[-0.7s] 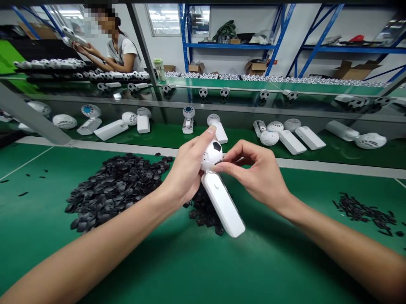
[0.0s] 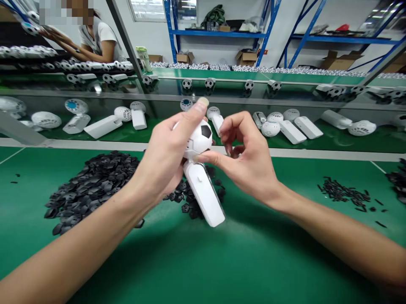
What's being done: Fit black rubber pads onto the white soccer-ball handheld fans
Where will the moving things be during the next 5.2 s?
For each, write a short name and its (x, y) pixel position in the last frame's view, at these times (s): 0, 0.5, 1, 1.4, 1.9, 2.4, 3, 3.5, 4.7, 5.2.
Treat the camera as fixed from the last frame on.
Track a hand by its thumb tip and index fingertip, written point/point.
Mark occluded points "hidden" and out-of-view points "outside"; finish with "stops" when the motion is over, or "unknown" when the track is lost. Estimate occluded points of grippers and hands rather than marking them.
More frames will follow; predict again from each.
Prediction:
white soccer-ball handheld fan: (200, 167) (201, 175) (193, 151) (162, 127) (169, 133) (174, 142) (186, 162) (191, 172) (163, 131) (172, 135)
black rubber pad: (203, 158) (203, 155) (193, 135) hidden hidden hidden hidden hidden hidden hidden
black rubber pad: hidden hidden hidden hidden hidden (217, 145) (203, 164) hidden hidden hidden
black rubber pad: hidden hidden hidden hidden hidden hidden hidden hidden (221, 192) (232, 160)
left hand: (205, 100)/(202, 133) (201, 104)/(201, 128) (176, 76)/(179, 101) (169, 86)/(156, 100) (180, 105)/(174, 112) unknown
right hand: (190, 153)/(217, 137) (187, 159)/(196, 118) (200, 141)/(200, 129) (222, 181)/(228, 187) (232, 182)/(228, 191) (212, 148)/(222, 148) (193, 177)/(215, 170) (202, 201)/(220, 169) (222, 196)/(221, 193) (230, 164)/(230, 164)

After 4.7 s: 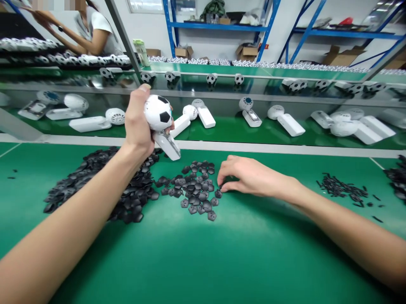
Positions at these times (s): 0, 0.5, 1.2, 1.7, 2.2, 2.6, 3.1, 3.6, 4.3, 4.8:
white soccer-ball handheld fan: (162, 125) (171, 129) (162, 110) (171, 97) (195, 96) (192, 97) (184, 95) (178, 93) (178, 99) (177, 87)
black rubber pad: (220, 187) (232, 155) (213, 121) (215, 127) (205, 134) (211, 140) hidden hidden hidden hidden
left hand: (146, 79)/(155, 101) (171, 94)/(170, 116) (166, 95)/(173, 116) (164, 82)/(173, 90) (195, 109)/(208, 122) (216, 129)/(205, 126) (203, 114)/(191, 114) (199, 111)/(189, 105) (185, 100)/(172, 83) (192, 117)/(169, 80)
right hand: (221, 191)/(220, 188) (229, 158)/(230, 159) (208, 122)/(209, 124) (206, 135)/(222, 132) (198, 136)/(210, 141) (205, 140)/(203, 145) (219, 175)/(216, 178) (215, 186)/(213, 187) (207, 172)/(203, 181) (217, 165)/(212, 180)

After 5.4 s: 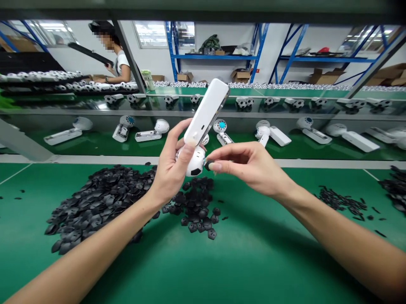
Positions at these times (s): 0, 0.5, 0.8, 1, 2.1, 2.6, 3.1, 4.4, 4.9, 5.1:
white soccer-ball handheld fan: (202, 128) (224, 142) (224, 141) (218, 139) (233, 153) (235, 142) (172, 116) (192, 127) (242, 125) (242, 125)
white soccer-ball handheld fan: (152, 131) (152, 131) (152, 131) (152, 131) (152, 131) (152, 131) (152, 131) (152, 131) (244, 120) (255, 118)
black rubber pad: (208, 165) (209, 170) (206, 172) (205, 169) hidden hidden (172, 133) hidden hidden hidden
black rubber pad: hidden hidden hidden hidden hidden hidden (212, 184) (217, 160) (235, 134) (240, 128)
left hand: (193, 146)/(196, 123) (203, 162)/(209, 135) (200, 166)/(203, 137) (194, 164)/(197, 136) (211, 174)/(227, 149) (208, 165)/(222, 142) (158, 115)/(169, 110) (189, 138)/(178, 125) (221, 128)/(217, 118) unknown
right hand: (206, 173)/(208, 163) (205, 177)/(220, 161) (202, 180)/(224, 166) (203, 181)/(225, 165) (199, 185)/(206, 166) (193, 178)/(203, 168) (211, 189)/(211, 184) (213, 166)/(215, 161) (230, 135)/(234, 135) (239, 125)/(242, 127)

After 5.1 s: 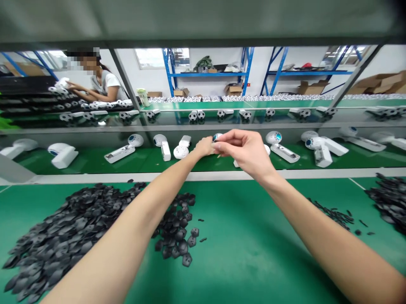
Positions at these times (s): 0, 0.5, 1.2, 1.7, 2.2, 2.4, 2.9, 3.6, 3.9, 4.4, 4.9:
white soccer-ball handheld fan: (209, 141) (196, 148) (202, 170) (192, 173) (186, 183) (187, 183) (189, 180) (177, 176) (166, 170) (135, 178) hidden
black rubber pad: (213, 146) (216, 143) (209, 148) (205, 151) (194, 162) (193, 164) (192, 165) hidden hidden hidden hidden
right hand: (211, 143)/(216, 144) (210, 143)/(216, 143) (205, 146)/(208, 149) (203, 150)/(205, 149) (190, 162)/(199, 166) (190, 165)/(197, 170) (186, 167)/(198, 171) (199, 158)/(195, 161) (197, 205)/(199, 212) (196, 218)/(198, 224) (190, 187)/(192, 192)

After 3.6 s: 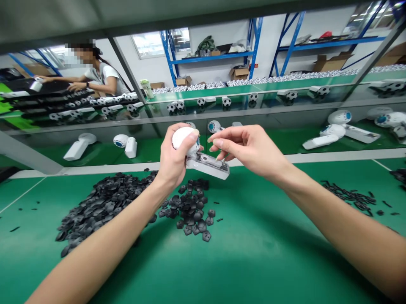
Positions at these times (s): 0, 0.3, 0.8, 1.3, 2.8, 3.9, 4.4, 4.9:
white soccer-ball handheld fan: (199, 154) (189, 146) (183, 147) (190, 157) (209, 184) (200, 192) (180, 157) (150, 141)
white soccer-ball handheld fan: (139, 134) (139, 134) (139, 134) (139, 134) (139, 134) (139, 134) (139, 134) (240, 142)
black rubber pad: hidden hidden hidden (203, 169) (200, 162) (199, 172) (172, 138) (137, 122)
left hand: (203, 132)/(189, 129) (189, 122)/(178, 122) (183, 120)/(175, 125) (192, 136)/(190, 140) (203, 140)/(198, 145) (212, 144)/(205, 155) (176, 114)/(170, 117) (129, 95)/(121, 98)
right hand: (212, 141)/(209, 145) (211, 187)/(214, 194) (210, 200)/(212, 206) (204, 171)/(206, 176) (199, 162)/(207, 167) (194, 171)/(211, 161) (223, 132)/(234, 123) (254, 152)/(252, 138)

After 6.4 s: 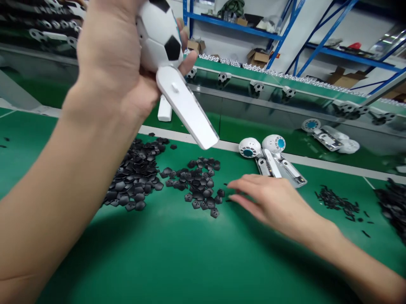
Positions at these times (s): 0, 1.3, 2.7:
white soccer-ball handheld fan: (176, 80) (211, 123) (221, 119)
black rubber pad: hidden (233, 120) (241, 123)
left hand: outside/(161, 5) (216, 107)/(221, 118) (233, 115)/(236, 117)
right hand: (240, 190)/(237, 186) (228, 123)/(235, 131) (232, 118)/(245, 138)

